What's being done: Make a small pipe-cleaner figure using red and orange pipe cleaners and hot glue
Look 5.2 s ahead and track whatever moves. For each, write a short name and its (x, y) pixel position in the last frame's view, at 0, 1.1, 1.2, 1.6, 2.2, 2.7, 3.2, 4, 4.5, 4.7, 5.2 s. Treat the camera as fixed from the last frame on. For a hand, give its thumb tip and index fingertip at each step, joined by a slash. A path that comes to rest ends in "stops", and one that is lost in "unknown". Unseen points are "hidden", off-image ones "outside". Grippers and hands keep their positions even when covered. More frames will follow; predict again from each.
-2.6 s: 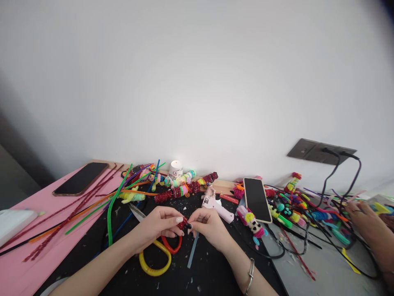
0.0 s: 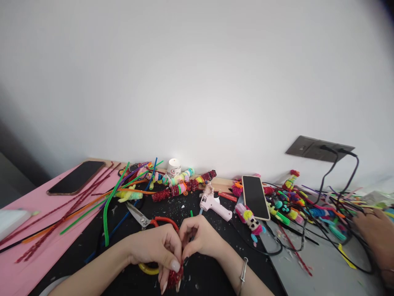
coiled red glitter pipe cleaner: (175, 275) (183, 230) (184, 229) (185, 226) (181, 217) (172, 201) (183, 215) (196, 199) (183, 213) stops
left hand: (180, 268)/(176, 272) (187, 222)/(182, 227) (187, 227)/(181, 228) (188, 232)/(182, 230) (185, 219)/(181, 217) (172, 198)/(170, 192) (182, 216)/(177, 210) (159, 190)/(151, 189) (170, 199)/(159, 204) (171, 197)/(159, 200) (175, 201)/(169, 205)
right hand: (179, 263)/(184, 243) (186, 215)/(191, 231) (187, 215)/(192, 230) (188, 215)/(195, 227) (201, 204)/(202, 214) (197, 209)/(192, 211) (188, 221)/(183, 217) (201, 206)/(200, 204) (193, 210)/(190, 205) (196, 209)/(192, 201) (187, 216)/(183, 203)

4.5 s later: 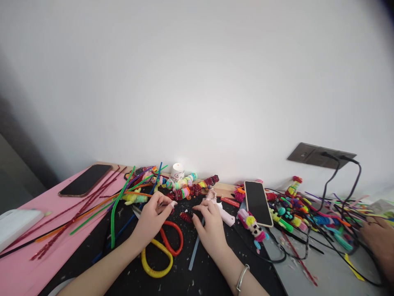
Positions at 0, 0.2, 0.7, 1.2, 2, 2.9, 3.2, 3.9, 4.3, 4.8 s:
long orange pipe cleaner: (121, 195) (121, 195) (121, 195) (121, 195) (121, 195) (121, 195) (121, 195) (117, 203) (121, 199) (191, 214)
left hand: (175, 203)/(164, 207) (176, 200)/(164, 204) (180, 205)/(174, 208) (181, 207)/(174, 216) (149, 184)/(147, 173) (160, 192)/(153, 190) (172, 198)/(171, 192) (144, 197)/(152, 191) (145, 192)/(150, 190) (172, 212)/(184, 208)
right hand: (196, 214)/(193, 209) (199, 213)/(195, 205) (190, 220)/(187, 207) (195, 214)/(193, 222) (202, 208)/(201, 219) (200, 209)/(198, 219) (201, 209)/(199, 219) (202, 209)/(200, 221) (204, 209)/(203, 222) (196, 213)/(193, 204)

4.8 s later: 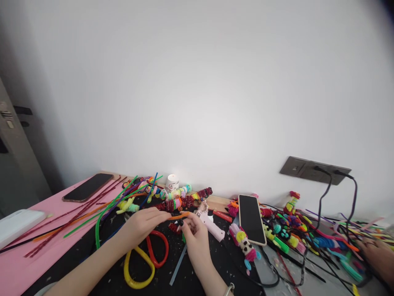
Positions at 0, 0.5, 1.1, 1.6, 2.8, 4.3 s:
long orange pipe cleaner: (172, 218) (176, 209) (176, 211) (189, 222) (186, 224) (175, 230)
long green pipe cleaner: (105, 211) (105, 211) (105, 211) (105, 211) (105, 211) (101, 233)
purple pipe cleaner: (114, 209) (114, 209) (114, 209) (114, 209) (114, 209) (131, 186)
left hand: (159, 219)/(172, 217) (157, 212)/(165, 210) (162, 207)/(163, 206) (170, 218)/(173, 214) (171, 214)/(169, 230) (120, 192)/(121, 195)
right hand: (182, 222)/(181, 213) (204, 207)/(203, 211) (198, 211)/(197, 212) (178, 223)/(178, 225) (179, 221)/(179, 232) (171, 219)/(166, 212)

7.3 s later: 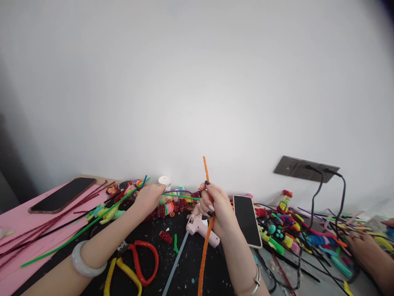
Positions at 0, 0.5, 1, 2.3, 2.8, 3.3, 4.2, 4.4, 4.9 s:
long orange pipe cleaner: (209, 233) (211, 236) (202, 250) (199, 225) (206, 228) (206, 236) (207, 224) (205, 226) (220, 230)
long green pipe cleaner: (169, 194) (150, 168) (123, 192) (108, 199) stops
purple pipe cleaner: (172, 191) (149, 155) (124, 180) (112, 192) stops
left hand: (161, 193)/(163, 195) (134, 175)/(135, 174) (129, 195)/(128, 194) (167, 237)/(165, 235) (170, 233)/(167, 227) (170, 227)/(173, 223) (172, 266)/(160, 280) (166, 277)/(153, 294) (175, 252)/(163, 262)
right hand: (205, 183)/(201, 189) (205, 186)/(199, 191) (189, 215)/(190, 212) (182, 228)/(182, 224) (179, 228)/(180, 228) (179, 228)/(181, 230) (169, 241)/(175, 260) (161, 251)/(170, 269) (177, 232)/(183, 251)

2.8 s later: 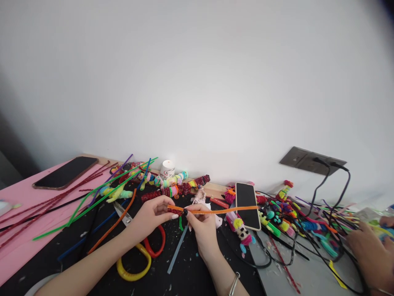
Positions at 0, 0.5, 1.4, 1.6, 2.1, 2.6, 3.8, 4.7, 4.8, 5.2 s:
long orange pipe cleaner: (212, 211) (212, 218) (214, 209) (212, 210) (227, 214) (238, 219) (232, 242) (220, 254) (223, 254) (219, 254)
left hand: (177, 215)/(173, 209) (177, 209)/(179, 206) (180, 243)/(169, 255) (175, 253)/(164, 266) (182, 232)/(171, 239) (179, 226)/(181, 229) (178, 219)/(177, 228) (173, 204)/(173, 216) (174, 206)/(174, 216) (175, 210)/(173, 222)
right hand: (185, 210)/(187, 210) (186, 210)/(187, 212) (178, 222)/(182, 238) (170, 230)/(178, 246) (184, 214)/(190, 231) (185, 213)/(187, 230) (192, 211)/(194, 228) (192, 211)/(190, 227) (191, 212)/(190, 227) (189, 211)/(186, 219)

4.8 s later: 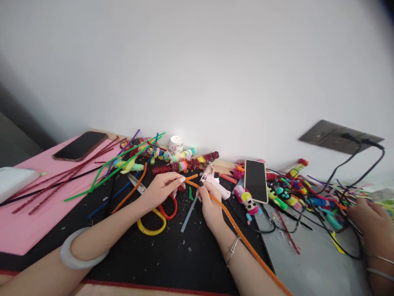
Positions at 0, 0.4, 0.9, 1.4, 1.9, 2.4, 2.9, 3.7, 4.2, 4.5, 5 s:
long orange pipe cleaner: (233, 222) (229, 222) (226, 223) (226, 223) (225, 224) (222, 222) (218, 223) (216, 223) (210, 225) (209, 225) (211, 222)
left hand: (185, 179)/(185, 188) (186, 182)/(184, 193) (186, 182)/(184, 193) (186, 184)/(183, 195) (186, 185)/(184, 194) (185, 181)/(184, 190) (186, 181)/(185, 190) (183, 180)/(182, 188) (187, 187)/(185, 195) (187, 185)/(183, 194) (184, 182)/(182, 192)
right hand: (201, 185)/(200, 198) (199, 184)/(196, 191) (197, 184)/(190, 193) (199, 184)/(192, 185) (198, 184)/(192, 182) (196, 186)/(196, 184) (196, 186)/(188, 185) (205, 183)/(197, 173) (194, 189)/(187, 187) (197, 186)/(191, 187) (207, 181)/(201, 181)

